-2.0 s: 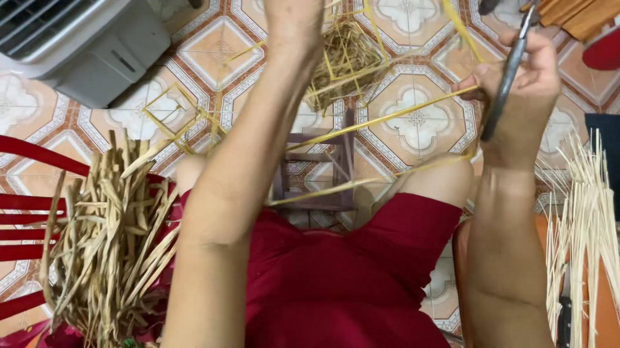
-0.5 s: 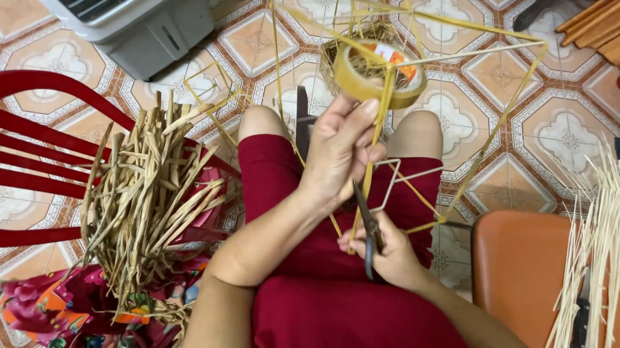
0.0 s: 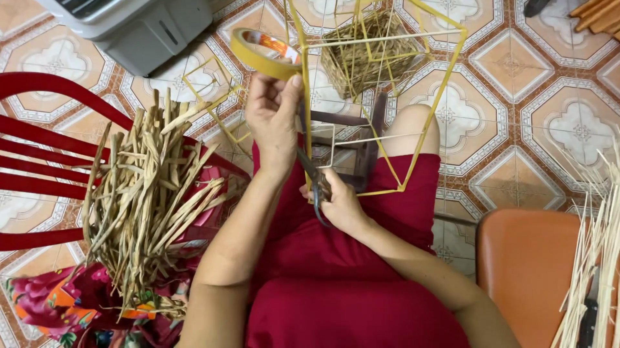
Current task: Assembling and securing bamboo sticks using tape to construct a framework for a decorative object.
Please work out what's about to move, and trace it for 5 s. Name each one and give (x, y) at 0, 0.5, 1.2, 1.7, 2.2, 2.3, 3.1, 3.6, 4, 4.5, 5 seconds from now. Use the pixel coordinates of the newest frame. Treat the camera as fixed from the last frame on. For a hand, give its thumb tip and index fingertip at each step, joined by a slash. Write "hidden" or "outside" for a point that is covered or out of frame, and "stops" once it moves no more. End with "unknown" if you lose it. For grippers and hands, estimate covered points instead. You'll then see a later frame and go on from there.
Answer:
large yellow-taped stick frame: (373, 87) (363, 92) (364, 90) (360, 92) (360, 92) (360, 92) (365, 94) (372, 95) (363, 104) (357, 108) (360, 102)
roll of yellow tape: (266, 53) (227, 120) (372, 171) (382, 165) (387, 160) (385, 161) (372, 161) (378, 161) (424, 169) (468, 146) (424, 126)
large dark metal scissors: (314, 179) (407, 184) (447, 165) (452, 135) (451, 134) (451, 134) (442, 155) (449, 159) (471, 172) (492, 150) (456, 125)
left hand: (296, 81)/(290, 73) (247, 148)/(239, 131) (311, 156)/(311, 142) (326, 175)/(335, 165) (339, 175)/(347, 164) (340, 174)/(345, 164) (310, 152)/(304, 151) (321, 151)/(320, 146) (328, 155)/(330, 151) (327, 156)/(329, 156) (357, 166)/(380, 139)
right hand: (311, 193)/(311, 176) (370, 192)/(372, 181) (402, 185)/(407, 151) (426, 165)/(423, 136) (432, 156)/(427, 137) (430, 156)/(426, 137) (399, 173)/(408, 147) (405, 174)/(416, 149) (446, 189)/(448, 158) (465, 163)/(484, 138) (428, 140)/(444, 123)

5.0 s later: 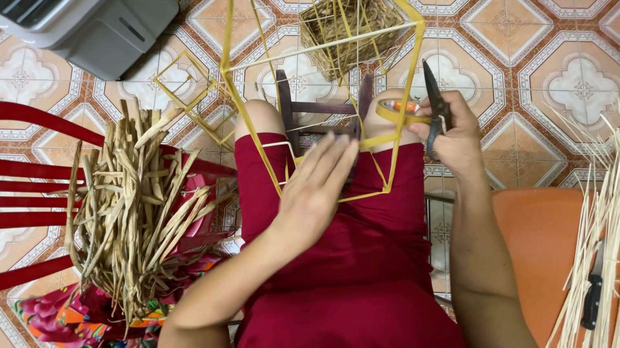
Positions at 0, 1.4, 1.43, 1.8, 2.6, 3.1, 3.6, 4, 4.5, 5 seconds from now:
large yellow-taped stick frame: (325, 102) (318, 97) (318, 97) (316, 92) (319, 95) (316, 105) (322, 100) (345, 90) (350, 78) (339, 77)
roll of yellow tape: (404, 112) (440, 129) (441, 127) (442, 128) (487, 109) outside (160, 51) (183, 70) (233, 105) (316, 208)
large dark metal scissors: (438, 108) (507, 162) (517, 162) (425, 204) (421, 170) (415, 119) (442, 160) (451, 200) (397, 184) (436, 211)
left hand: (330, 172)/(349, 143) (417, 129)/(418, 113) (421, 127)/(420, 112) (426, 124)/(434, 105) (455, 113)/(452, 111) (276, 28)/(266, 14) (175, 86)/(174, 71) (211, 113)/(200, 92) (251, 131)/(242, 120) (287, 246)/(286, 230)
right hand: (409, 127)/(425, 107) (458, 159)/(489, 142) (464, 163)/(490, 154) (412, 220)/(406, 192) (408, 175)/(398, 163) (384, 131)/(392, 115) (396, 142)/(413, 125) (417, 164)/(438, 155) (386, 170)/(392, 158) (400, 209)/(408, 180)

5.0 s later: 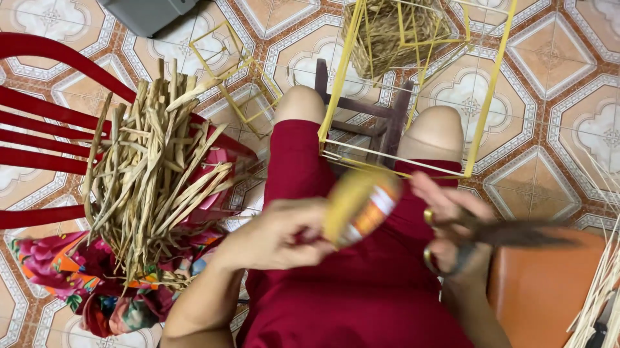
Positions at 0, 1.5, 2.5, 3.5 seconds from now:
large yellow-taped stick frame: (412, 77) (420, 83) (425, 85) (410, 78)
roll of yellow tape: (362, 206) (503, 203) (478, 174) (497, 189)
large dark metal scissors: (484, 234) (555, 229) (530, 192) (557, 198)
left hand: (324, 238)/(327, 222) (322, 140)/(315, 131) (392, 170)/(393, 161) (492, 176)/(494, 166)
right hand: (445, 224)/(460, 197) (504, 234)/(513, 204) (484, 187)/(505, 168) (498, 197)/(531, 173)

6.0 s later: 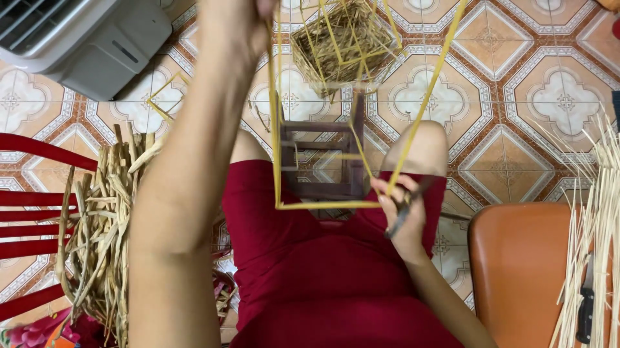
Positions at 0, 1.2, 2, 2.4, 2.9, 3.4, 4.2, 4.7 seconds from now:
large yellow-taped stick frame: (349, 97) (330, 114) (356, 109) (352, 118) (352, 118) (350, 125) (350, 135) (350, 136)
roll of yellow tape: hidden (228, 118) (244, 140) (235, 183) (351, 255) (334, 232) (451, 203) (442, 184)
large dark metal scissors: (407, 203) (475, 167) (441, 178) (460, 196) (415, 248) (384, 244) (453, 224) (427, 193)
left hand: outside/(270, 5) (259, 158)/(251, 149) (261, 163)/(257, 162) (247, 218)/(242, 210) (302, 267)/(311, 252) (282, 225)/(274, 223) (293, 218)/(281, 212) (303, 232)/(305, 235)
right hand: (385, 196)/(395, 176) (419, 169)/(440, 134) (406, 177)/(427, 147) (428, 185)/(442, 168) (377, 265)/(374, 230) (355, 254)/(352, 228) (444, 231)/(449, 208) (422, 193)/(435, 187)

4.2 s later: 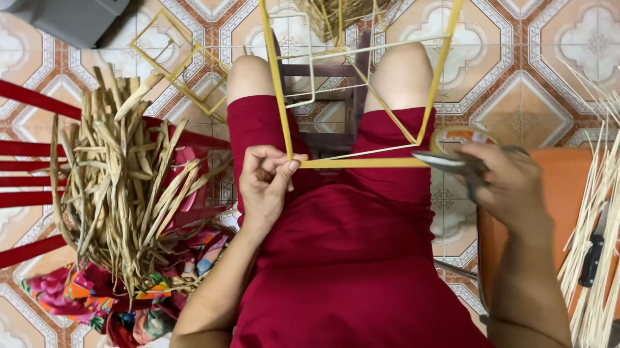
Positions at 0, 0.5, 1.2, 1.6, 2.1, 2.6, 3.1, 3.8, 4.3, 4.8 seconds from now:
large yellow-taped stick frame: (354, 68) (354, 65) (352, 59) (355, 55) (354, 49) (348, 52) (349, 49) (350, 49) (349, 45) (361, 40)
roll of yellow tape: (463, 143) (454, 124) (453, 111) (458, 108) (454, 122) (461, 135) (468, 148) (500, 139) outside (429, 130)
large dark metal scissors: (463, 166) (436, 135) (445, 134) (452, 137) (461, 136) (479, 143) (445, 215) (441, 181) (443, 151) (512, 111)
left hand: (292, 163)/(279, 156) (302, 176)/(304, 178) (356, 160)/(372, 138) (403, 154)/(400, 152) (442, 135)/(447, 116) (446, 147)/(454, 121) (470, 146)/(455, 123) (460, 136)/(468, 128) (436, 10)/outside (360, 139)/(380, 122)
right hand: (453, 175)/(461, 148) (431, 135)/(446, 128) (435, 127)/(458, 118) (434, 128)/(459, 123) (435, 134)/(461, 130) (451, 145)/(481, 131) (431, 232)/(423, 215) (424, 183)/(410, 183) (415, 139)/(428, 126) (480, 116)/(500, 49)

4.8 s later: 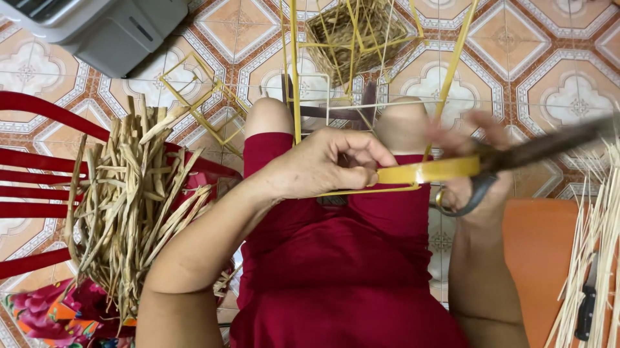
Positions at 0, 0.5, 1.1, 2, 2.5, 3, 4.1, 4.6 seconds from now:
large yellow-taped stick frame: (373, 95) (369, 95) (375, 97) (367, 98) (365, 99) (367, 100) (345, 97) (344, 96)
roll of yellow tape: (428, 171) (387, 139) (389, 127) (465, 111) (437, 110) (446, 114) (474, 107) (478, 107)
large dark metal scissors: (499, 160) (473, 153) (465, 132) (521, 105) (501, 105) (508, 107) (443, 184) (439, 155)
left hand: (369, 175)/(386, 162) (327, 119)/(326, 104) (329, 100)/(328, 91) (335, 111)/(324, 99) (358, 120)/(374, 106) (419, 116)/(420, 108) (464, 97)/(474, 76) (458, 89)/(470, 76)
right hand: (472, 162)/(488, 109) (422, 164)/(426, 119) (421, 145)/(425, 102) (477, 109)/(493, 83) (456, 112)/(472, 86) (463, 115)/(480, 90) (430, 195)/(419, 171) (430, 158)/(405, 148)

